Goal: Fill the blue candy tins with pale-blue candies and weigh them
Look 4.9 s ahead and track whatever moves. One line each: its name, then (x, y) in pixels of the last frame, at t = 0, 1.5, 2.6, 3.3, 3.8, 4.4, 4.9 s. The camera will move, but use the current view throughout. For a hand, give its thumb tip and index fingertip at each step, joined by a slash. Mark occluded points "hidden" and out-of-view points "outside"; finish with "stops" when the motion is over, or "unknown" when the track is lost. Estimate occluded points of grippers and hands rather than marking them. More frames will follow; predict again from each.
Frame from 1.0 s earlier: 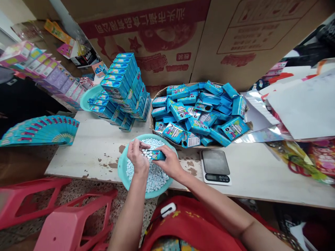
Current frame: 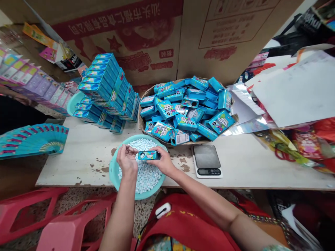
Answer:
blue candy tin: (148, 155) (149, 160) (210, 157) stops
blue candy tin: hidden hidden (186, 125) (177, 164) (162, 181) (149, 161) (141, 160)
left hand: (126, 143)/(129, 147) (118, 149)/(124, 158) (191, 123)/(193, 117) (172, 166)/(167, 153) (140, 152)/(135, 151) (129, 150)/(130, 151) (122, 145)/(124, 149)
right hand: (147, 160)/(149, 151) (144, 169)/(146, 159) (231, 162)/(233, 154) (186, 167)/(184, 153) (159, 182)/(163, 175) (146, 166)/(147, 158) (137, 166)/(137, 158)

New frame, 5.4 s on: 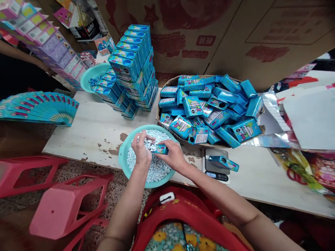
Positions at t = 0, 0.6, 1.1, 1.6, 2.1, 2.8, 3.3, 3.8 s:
blue candy tin: (160, 149) (161, 147) (162, 147) (173, 151) (169, 152) (157, 155) (157, 153) (157, 152)
left hand: (145, 132)/(147, 138) (149, 130)/(151, 135) (149, 131)/(152, 133) (162, 139)/(160, 137) (145, 138)/(145, 142) (140, 135)/(140, 141) (143, 132)/(145, 139) (146, 131)/(145, 137)
right hand: (156, 155)/(157, 146) (157, 151)/(159, 143) (158, 151)/(160, 142) (169, 155)/(173, 145) (165, 156)/(168, 149) (153, 159)/(155, 150) (155, 156)/(157, 148) (156, 154)/(157, 146)

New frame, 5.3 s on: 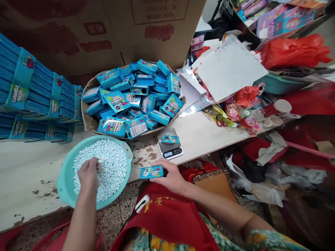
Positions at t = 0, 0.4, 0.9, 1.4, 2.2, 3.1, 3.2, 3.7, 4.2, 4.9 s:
blue candy tin: (170, 139) (170, 139) (169, 140) (114, 166) (114, 162) (170, 139) (169, 140) (169, 140) (174, 137) (6, 189)
blue candy tin: (152, 172) (196, 144) stops
blue candy tin: (137, 127) (137, 127) (137, 127) (137, 127) (137, 127) (128, 128) (124, 131) (199, 131) (209, 155) (154, 164)
left hand: (99, 157)/(100, 159) (123, 155)/(122, 153) (142, 150)/(142, 150) (77, 168)/(87, 167) (80, 163)/(86, 167) (123, 138)/(121, 140) (123, 144)/(120, 145) (128, 146)/(129, 144) (168, 142)/(169, 132) (16, 190)/outside
right hand: (150, 181)/(150, 167) (196, 145)/(202, 142) (171, 145)/(174, 138) (98, 179)/(99, 170) (108, 170)/(110, 156) (178, 145)/(180, 136) (177, 142)/(178, 133) (198, 131)/(194, 126) (210, 152)/(209, 149) (145, 164)/(148, 156)

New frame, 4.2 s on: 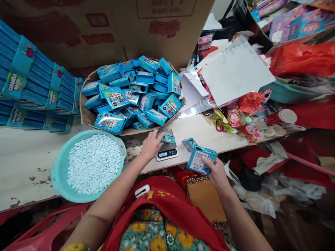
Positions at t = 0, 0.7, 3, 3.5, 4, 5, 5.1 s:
blue candy tin: (167, 139) (3, 174) (24, 170) stops
blue candy tin: (202, 160) (145, 164) (84, 169) (84, 169) (84, 170) (97, 158) (98, 157)
left hand: (162, 143)/(164, 133) (8, 176)/outside (17, 176)/(30, 178) unknown
right hand: (202, 157)/(202, 154) (135, 164)/(139, 155) (60, 189)/(68, 176) unknown

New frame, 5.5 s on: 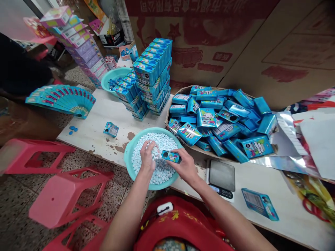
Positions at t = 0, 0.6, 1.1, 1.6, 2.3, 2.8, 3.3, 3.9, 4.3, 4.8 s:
blue candy tin: (171, 156) (166, 154) (164, 152) (164, 154) (166, 155) (164, 154) (201, 167) (233, 175) stops
blue candy tin: (189, 133) (189, 133) (189, 133) (189, 133) (189, 133) (189, 133) (189, 133) (198, 147) (193, 169) (199, 185)
left hand: (155, 142)/(154, 144) (148, 134)/(150, 139) (149, 131)/(152, 138) (153, 131)/(154, 139) (156, 132)/(158, 140) (160, 135)/(160, 142) (169, 138)/(164, 136) (210, 161)/(205, 136) (175, 161)/(168, 142) (163, 145)/(159, 144)
right hand: (167, 160)/(170, 153) (160, 159)/(162, 151) (160, 155)/(163, 148) (161, 156)/(164, 150) (163, 158)/(166, 150) (166, 157)/(167, 150) (211, 174)/(213, 165) (241, 181)/(249, 172) (199, 174)/(195, 162) (197, 183)/(199, 173)

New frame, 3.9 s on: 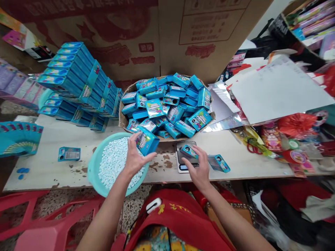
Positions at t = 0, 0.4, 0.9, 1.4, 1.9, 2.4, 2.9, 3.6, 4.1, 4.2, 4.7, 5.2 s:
blue candy tin: (147, 142) (148, 164) (166, 173) (159, 166) (136, 161) (118, 163) (115, 163) (116, 156) (117, 157) (117, 155) (130, 155) (126, 159)
left hand: (154, 152)/(140, 132) (126, 164)/(116, 149) (125, 150)/(123, 150) (109, 150)/(112, 151) (97, 151)/(100, 153) (85, 153)/(90, 158) (88, 150)/(91, 154) (84, 145)/(90, 147) (89, 142)/(95, 144) (88, 142)/(95, 144) (130, 148)/(129, 146) (101, 151)/(104, 155)
right hand: (184, 157)/(190, 147) (144, 168)/(144, 158) (160, 174)/(162, 162) (157, 176)/(159, 157) (125, 169)/(129, 159) (107, 173)/(109, 163) (106, 169)/(107, 161) (107, 162)/(107, 155) (109, 160)/(108, 153) (109, 160)/(110, 152) (121, 162)/(124, 153) (119, 165)/(121, 157)

